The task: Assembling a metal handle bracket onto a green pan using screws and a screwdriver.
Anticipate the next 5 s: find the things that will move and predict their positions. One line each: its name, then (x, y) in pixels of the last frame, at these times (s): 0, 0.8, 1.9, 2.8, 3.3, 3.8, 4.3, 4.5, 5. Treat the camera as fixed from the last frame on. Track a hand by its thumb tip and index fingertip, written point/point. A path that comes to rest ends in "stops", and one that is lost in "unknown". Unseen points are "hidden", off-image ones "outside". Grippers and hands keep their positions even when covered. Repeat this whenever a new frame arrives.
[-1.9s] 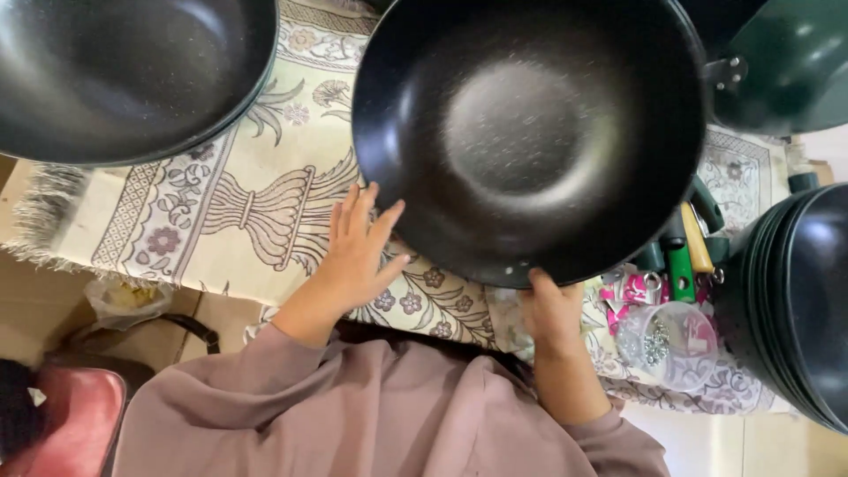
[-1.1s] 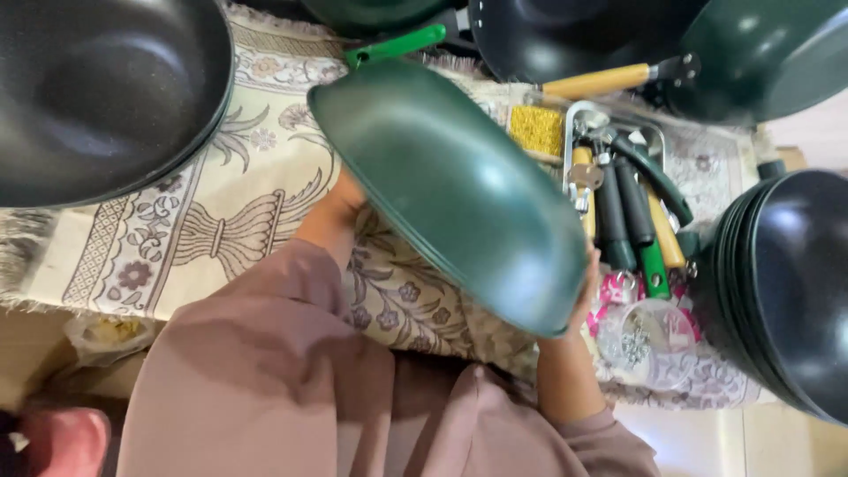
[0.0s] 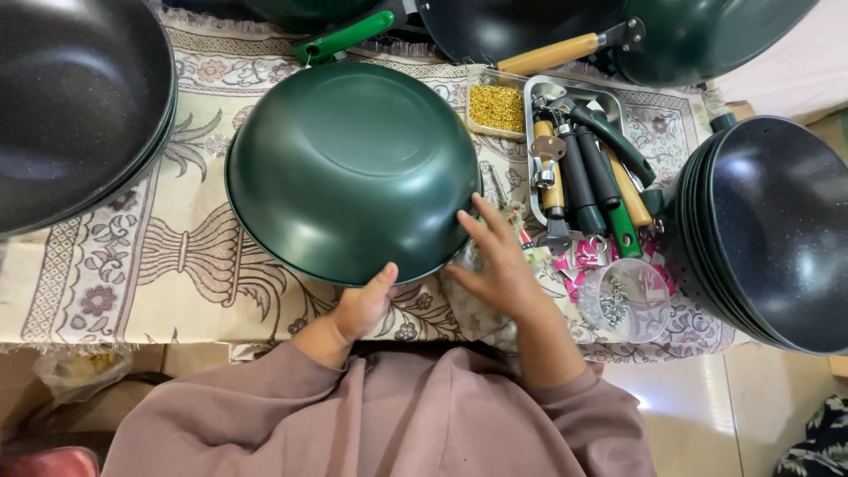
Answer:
green pan with black interior: (352, 172) (349, 150) (369, 173) (365, 165) (363, 169) (355, 169) (353, 174) (361, 180) (378, 179)
metal handle bracket: (546, 160) (547, 152) (518, 198) (465, 233) (432, 251) (429, 267) (419, 279) (429, 285) (478, 268)
left hand: (408, 254)/(413, 245) (346, 239)/(404, 233) (342, 262)/(378, 241) (378, 257)/(406, 235) (416, 269)/(412, 231) (403, 259)/(399, 227) (419, 264)/(411, 235) (437, 276)/(425, 245) (409, 267)/(408, 237)
right hand: (451, 264)/(459, 213) (532, 182)/(542, 170) (541, 233)/(552, 220) (475, 283)/(493, 266) (433, 304)/(440, 291) (431, 316)/(431, 308) (416, 307)/(429, 292) (418, 312)/(430, 303) (470, 281)/(487, 284)

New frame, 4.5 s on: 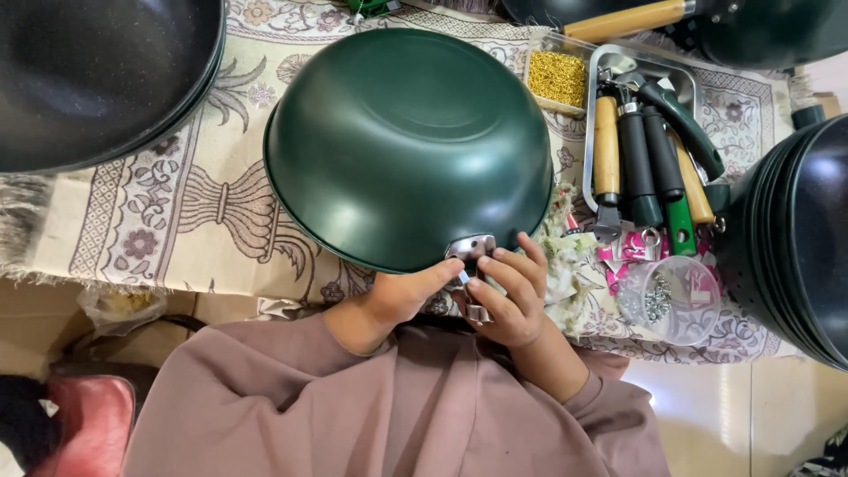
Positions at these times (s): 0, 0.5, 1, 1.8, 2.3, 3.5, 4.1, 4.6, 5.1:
green pan with black interior: (408, 148) (423, 148) (426, 146) (420, 133) (415, 123) (432, 122) (436, 104) stops
metal handle bracket: (472, 269) (527, 258) (487, 267) (487, 254) (461, 245) (459, 248) (473, 226) stops
pale green patterned rag: (567, 265) (567, 265) (567, 265) (567, 265) (567, 265) (568, 258) (538, 252) (530, 261) (515, 268)
left hand: (477, 259)/(468, 224) (446, 245)/(448, 213) (446, 257)/(449, 219) (447, 230)/(446, 224) (466, 235)/(465, 198) (445, 228)/(437, 185) (458, 206)/(444, 162) (465, 206)/(451, 164) (468, 204)/(458, 164)
right hand: (454, 293)/(468, 286) (513, 268)/(531, 273) (477, 290)/(483, 280) (477, 275)/(484, 263) (454, 271)/(454, 257) (480, 271)/(498, 240) (484, 264)/(477, 252) (477, 271)/(484, 236) (529, 238)/(547, 210)

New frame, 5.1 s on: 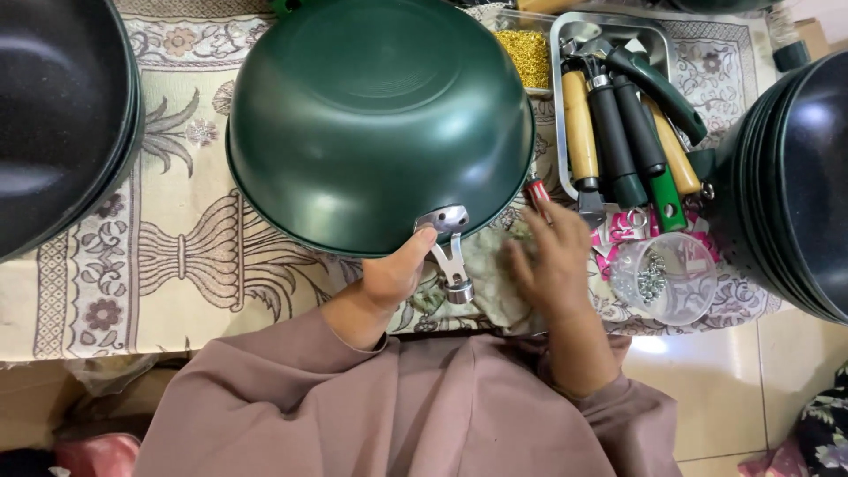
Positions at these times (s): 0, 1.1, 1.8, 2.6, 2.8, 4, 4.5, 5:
green pan with black interior: (380, 122) (374, 123) (381, 119) (385, 123) (384, 121) (387, 120) (401, 108) (397, 119)
pale green patterned rag: (501, 276) hidden (531, 269) (492, 272) (492, 272) (495, 260) (480, 256) (501, 262)
left hand: (437, 226)/(419, 187) (434, 223)/(427, 190) (424, 224)/(402, 183) (434, 224)/(405, 181) (431, 225)/(410, 188) (417, 227)/(398, 192) (419, 217)/(402, 179) (441, 220)/(413, 179)
right hand: (510, 242)/(525, 210) (474, 235)/(445, 217) (451, 294)/(461, 246) (515, 254)/(516, 234) (486, 253)/(479, 238) (461, 289)/(462, 265) (479, 253)/(486, 228) (545, 263)/(552, 244)

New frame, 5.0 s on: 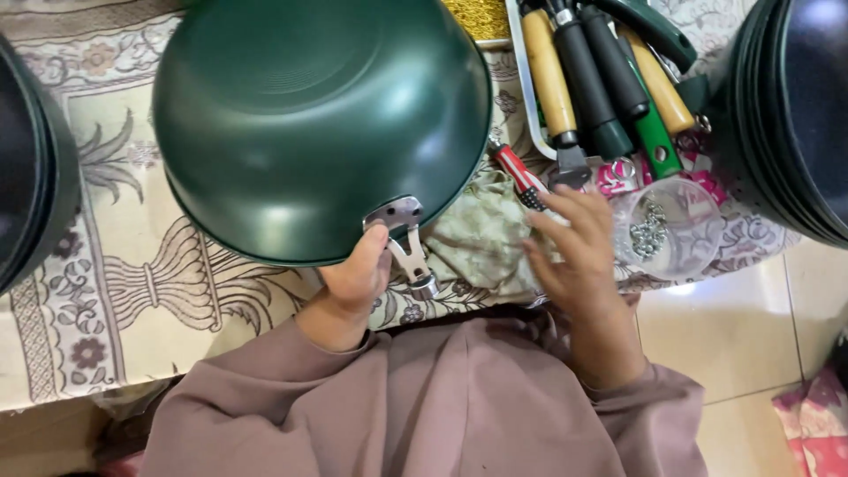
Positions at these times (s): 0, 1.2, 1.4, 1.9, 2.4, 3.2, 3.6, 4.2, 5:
green pan with black interior: (322, 117) (321, 101) (321, 97) (318, 114) (319, 124) (318, 122) (314, 125) (315, 127) (308, 118)
metal handle bracket: (403, 241) (393, 235) (395, 236) (407, 239) (417, 243) (420, 244) (418, 246) (415, 246) (403, 241)
small silver screw: hidden hidden hidden (644, 236) (583, 240) (494, 245) (468, 241) (459, 236) (425, 201)
left hand: (394, 217)/(353, 179) (362, 220)/(331, 187) (368, 221)/(334, 187) (386, 228)/(340, 194) (397, 225)/(371, 195) (397, 219)/(379, 193) (404, 220)/(384, 191) (391, 224)/(375, 195) (390, 213)/(356, 177)
right hand: (523, 240)/(527, 219) (634, 233)/(638, 226) (634, 233)/(636, 228) (641, 237)/(643, 229) (466, 279)/(469, 267) (477, 244)/(481, 239) (463, 244)/(469, 235) (475, 217)/(480, 211) (409, 189)/(414, 166)

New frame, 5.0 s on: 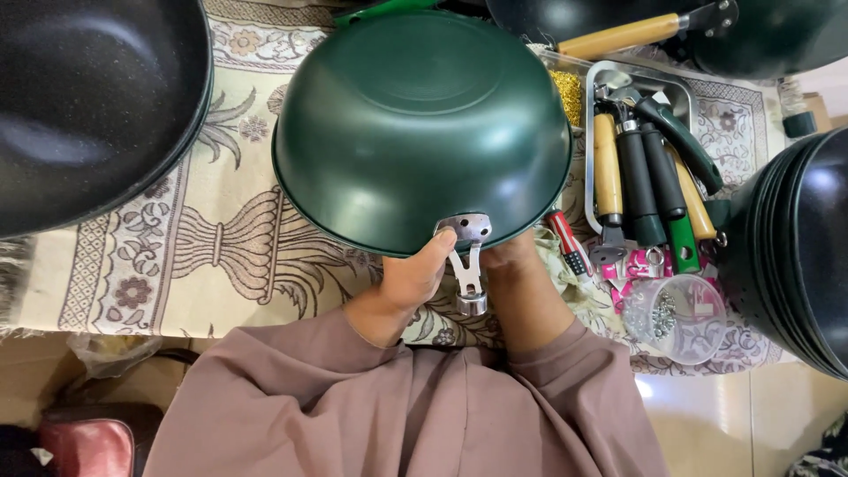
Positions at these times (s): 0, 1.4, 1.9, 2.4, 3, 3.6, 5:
green pan with black interior: (421, 133) (434, 133) (433, 137) (429, 142) (440, 143) (450, 140) (435, 126)
left hand: (460, 230)/(444, 191) (454, 229)/(435, 189) (458, 233)/(443, 191) (461, 233)/(443, 193) (465, 234)/(448, 194) (466, 226)/(448, 190) (434, 227)/(417, 189)
right hand: (473, 217)/(483, 198) (508, 296)/(514, 278) (477, 213)/(483, 187) (485, 226)/(490, 199) (488, 234)/(497, 204) (494, 233)/(497, 205) (685, 308)/(677, 292)

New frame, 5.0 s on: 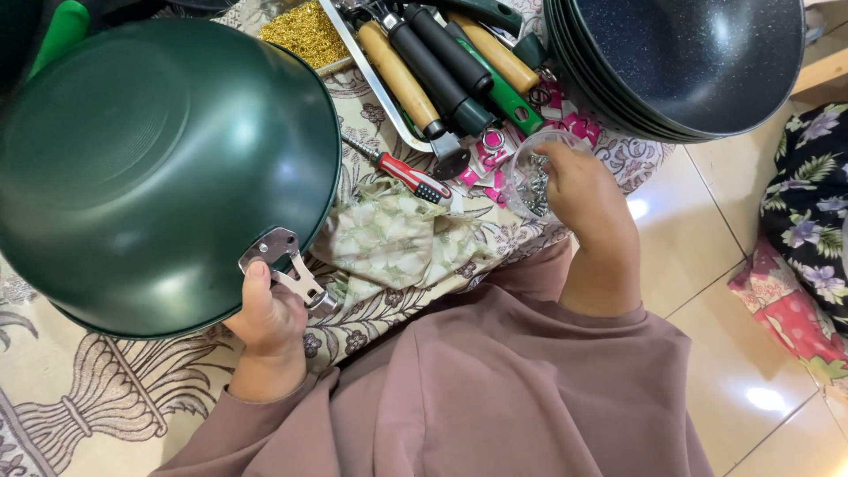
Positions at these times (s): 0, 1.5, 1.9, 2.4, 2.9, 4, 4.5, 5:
green pan with black interior: (162, 175) (162, 196) (146, 200) (149, 206) (150, 205) (153, 210) (154, 203) (169, 193)
metal handle bracket: (288, 266) (301, 274) (291, 276) (294, 279) (295, 277) (299, 279) (296, 274) (306, 269)
left hand: (252, 263)/(201, 244) (272, 260)/(235, 237) (265, 262)/(226, 234) (268, 264)/(238, 236) (270, 262)/(243, 234) (271, 265)/(250, 236) (271, 261)/(228, 235) (279, 256)/(252, 235)
right hand: (548, 165)/(536, 153) (514, 197)/(515, 194) (506, 208)/(501, 189) (512, 204)/(513, 203) (514, 200)/(517, 201) (511, 197)/(503, 187) (509, 193)/(509, 191) (522, 185)/(513, 181)

